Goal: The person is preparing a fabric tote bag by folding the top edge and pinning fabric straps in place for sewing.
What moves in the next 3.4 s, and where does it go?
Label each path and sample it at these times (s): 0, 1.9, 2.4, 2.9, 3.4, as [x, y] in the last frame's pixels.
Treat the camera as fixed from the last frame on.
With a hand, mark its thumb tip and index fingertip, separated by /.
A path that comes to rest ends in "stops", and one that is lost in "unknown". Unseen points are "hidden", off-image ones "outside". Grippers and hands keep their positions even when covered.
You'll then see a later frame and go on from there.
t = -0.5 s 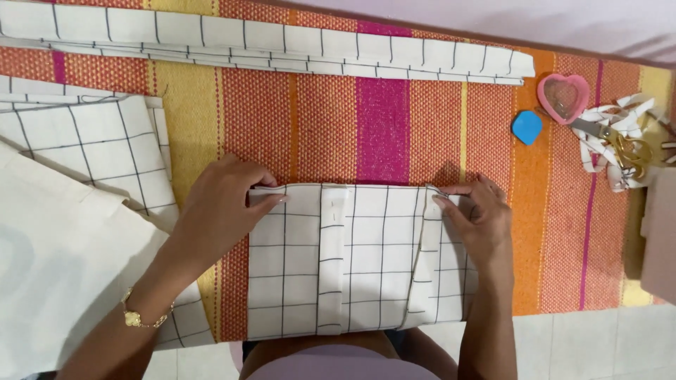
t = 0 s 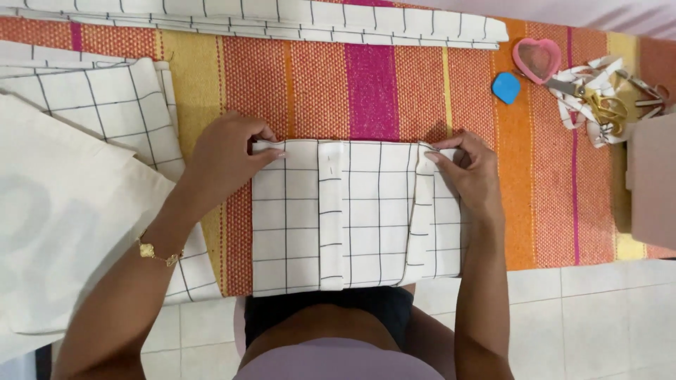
white grid-patterned tote bag with straps: [359, 215] [419, 136] [383, 196] stops
left hand: [278, 155]/[271, 147] outside [309, 178]/[296, 131] [346, 149]/[324, 126] [351, 164]/[329, 141]

